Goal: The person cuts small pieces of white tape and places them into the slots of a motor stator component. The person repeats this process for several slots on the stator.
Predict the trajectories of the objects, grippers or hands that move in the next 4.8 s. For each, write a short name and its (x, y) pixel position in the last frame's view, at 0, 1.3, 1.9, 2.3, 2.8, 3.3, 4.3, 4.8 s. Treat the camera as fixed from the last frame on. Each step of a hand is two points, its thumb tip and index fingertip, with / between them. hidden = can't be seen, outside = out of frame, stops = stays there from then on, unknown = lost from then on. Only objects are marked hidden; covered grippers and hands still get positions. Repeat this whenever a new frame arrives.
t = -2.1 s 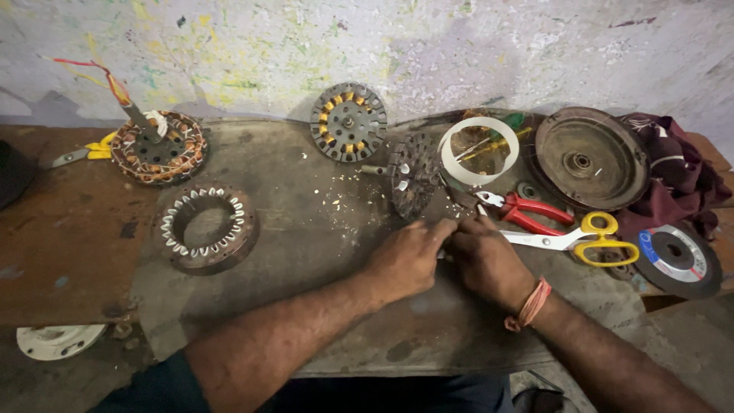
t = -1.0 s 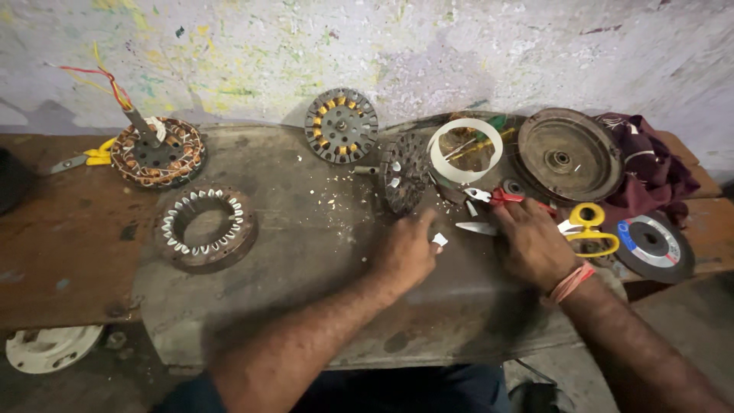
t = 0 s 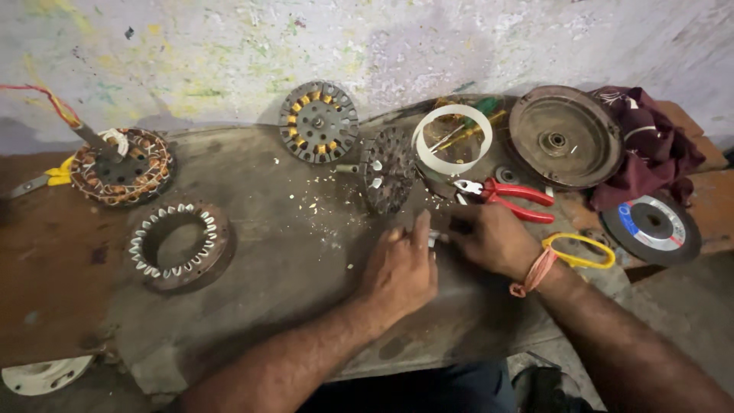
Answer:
yellow-handled scissors: (539, 245) (537, 258) (536, 260) (546, 280) (561, 227) (556, 219) stops
small white tape piece: (432, 239) hidden (431, 236) (432, 238) (437, 235) (449, 193) (414, 111) (412, 122)
left hand: (430, 255)/(423, 210) (437, 263)/(418, 196) (414, 255)/(422, 198) (414, 253)/(417, 199) (427, 234)/(433, 210) (442, 201)/(448, 170) (405, 106)/(408, 104) (403, 120)/(404, 116)
right hand: (449, 237)/(447, 215) (451, 259)/(436, 231) (462, 263)/(435, 230) (465, 278)/(441, 244) (499, 265)/(472, 237) (469, 200)/(462, 204) (419, 113)/(432, 115) (421, 123)/(434, 122)

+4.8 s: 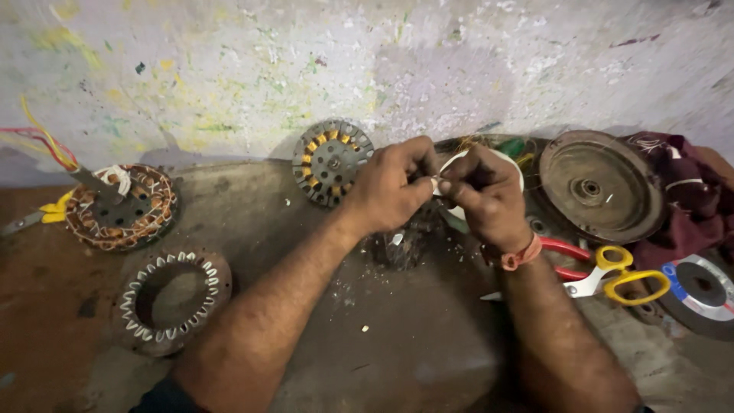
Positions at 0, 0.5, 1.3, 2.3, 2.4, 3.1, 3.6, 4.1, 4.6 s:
dark slotted stator core with shaft: (403, 239) (403, 239) (403, 239) (411, 228) (409, 224) (400, 221) stops
small white tape piece: (437, 185) (437, 186) (429, 181) (457, 160) (458, 159) (410, 210) hidden hidden hidden
left hand: (427, 182)/(429, 178) (431, 183)/(425, 182) (416, 177)/(415, 176) (422, 186)/(404, 179) (419, 181)/(402, 174) (406, 182)/(395, 191) stops
right hand: (447, 185)/(461, 186) (441, 190)/(454, 186) (428, 189)/(433, 177) (459, 175)/(467, 159) (459, 175)/(467, 158) (415, 223)/(423, 210) (409, 216)/(408, 214) (402, 226)/(404, 209) (405, 219)/(409, 215)

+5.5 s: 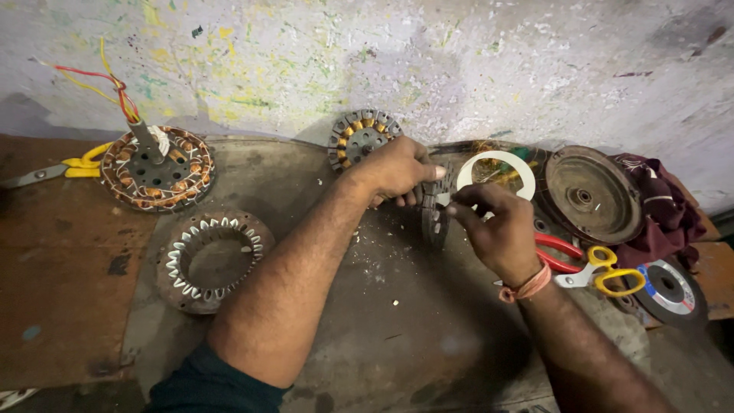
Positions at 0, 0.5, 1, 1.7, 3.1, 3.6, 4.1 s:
dark slotted stator core with shaft: (435, 209) (437, 210) (433, 210) (484, 215) (516, 201) (511, 201) (509, 201)
small white tape piece: (440, 206) (443, 208) (459, 206) (484, 204) stops
left hand: (442, 172)/(429, 180) (441, 175)/(428, 183) (439, 175)/(424, 182) (461, 207)/(468, 200) (486, 221)/(475, 200) (483, 219)/(467, 202) (478, 209)/(465, 201)
right hand: (448, 210)/(457, 200) (447, 208)/(454, 201) (439, 206)/(444, 201) (472, 249)/(496, 170) (489, 214)/(496, 173) (484, 213)/(492, 176) (478, 212)/(495, 171)

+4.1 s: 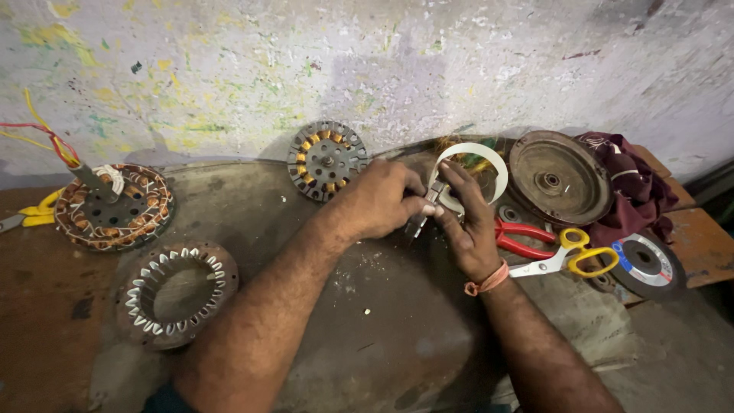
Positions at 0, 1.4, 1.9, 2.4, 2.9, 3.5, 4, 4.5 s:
yellow-handled scissors: (553, 264) (553, 264) (553, 264) (553, 264) (553, 264) (541, 266) (574, 245) (557, 252)
dark slotted stator core with shaft: (430, 202) (414, 207) (404, 207) (421, 216) stops
coiled white tape strip: (470, 174) (470, 174) (470, 174) (465, 171) (460, 156) (457, 172) stops
left hand: (432, 207)/(421, 199) (405, 209)/(391, 201) (396, 206)/(371, 197) (402, 146)/(391, 147) (457, 188)/(453, 173) (444, 182)/(445, 161) (431, 166)/(431, 151) (426, 170)/(432, 155)
right hand: (433, 209)/(444, 166) (424, 231)/(417, 199) (454, 205)/(459, 201) (443, 215)/(435, 193) (449, 205)/(454, 200) (557, 260)/(548, 231) (569, 264)/(577, 242) (562, 283)/(565, 268)

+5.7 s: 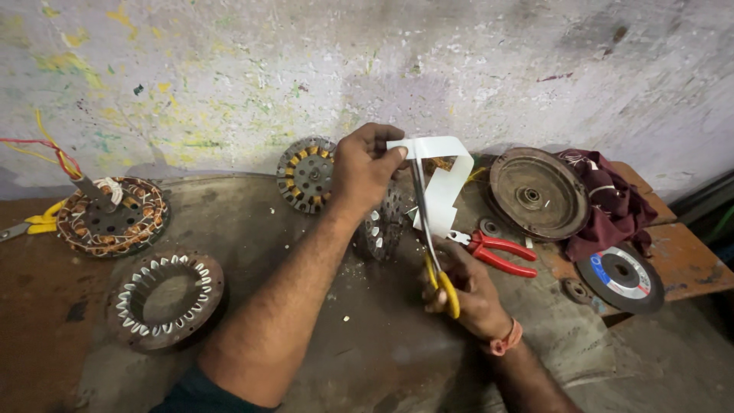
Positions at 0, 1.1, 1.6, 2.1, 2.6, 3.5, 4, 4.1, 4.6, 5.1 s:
yellow-handled scissors: (430, 243) (428, 243) (428, 244) (429, 244) (430, 244) (493, 241) (497, 248) stops
coiled white tape strip: (444, 176) (443, 175) (443, 175) (444, 176) (442, 210) stops
small white tape piece: hidden hidden hidden hidden (398, 149) (435, 279) (434, 292) stops
left hand: (402, 150)/(402, 135) (402, 152)/(401, 142) (403, 153)/(402, 143) (405, 152)/(403, 142) (405, 153)/(403, 142) (425, 273)/(434, 268) (423, 284)/(429, 258) (426, 286)/(430, 255) (424, 286)/(429, 255) (424, 289)/(428, 268)
right hand: (437, 295)/(430, 242) (432, 294)/(428, 244) (434, 297)/(427, 246) (434, 299)/(429, 247) (434, 296)/(430, 249) (500, 252)/(500, 245) (442, 298)/(432, 276) (444, 295)/(435, 278) (439, 296)/(428, 280) (442, 296)/(429, 282)

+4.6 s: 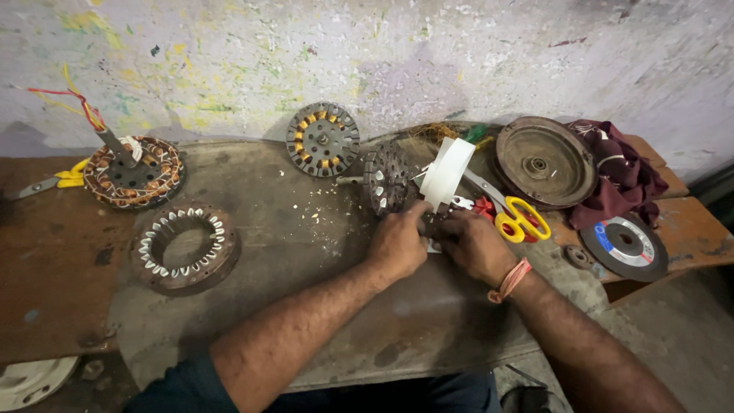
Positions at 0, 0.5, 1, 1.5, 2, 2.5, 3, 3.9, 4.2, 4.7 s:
yellow-handled scissors: (499, 200) (499, 200) (499, 200) (499, 200) (499, 200) (499, 200) (477, 169) (534, 239) (527, 264) (522, 267)
left hand: (425, 238)/(431, 208) (425, 240)/(430, 220) (424, 242)/(430, 218) (423, 243)/(432, 211) (419, 250)/(432, 223) (418, 247)/(423, 225) (426, 248)/(421, 223) (424, 243)/(423, 204) (432, 243)/(430, 201) (433, 249)/(426, 219)
right hand: (439, 247)/(430, 232) (442, 248)/(431, 234) (442, 248)/(434, 236) (447, 251)/(433, 241) (457, 260)/(435, 242) (459, 267)/(440, 241) (473, 180)/(477, 168) (476, 225)/(476, 215) (465, 237)/(456, 225) (450, 236)/(444, 227)

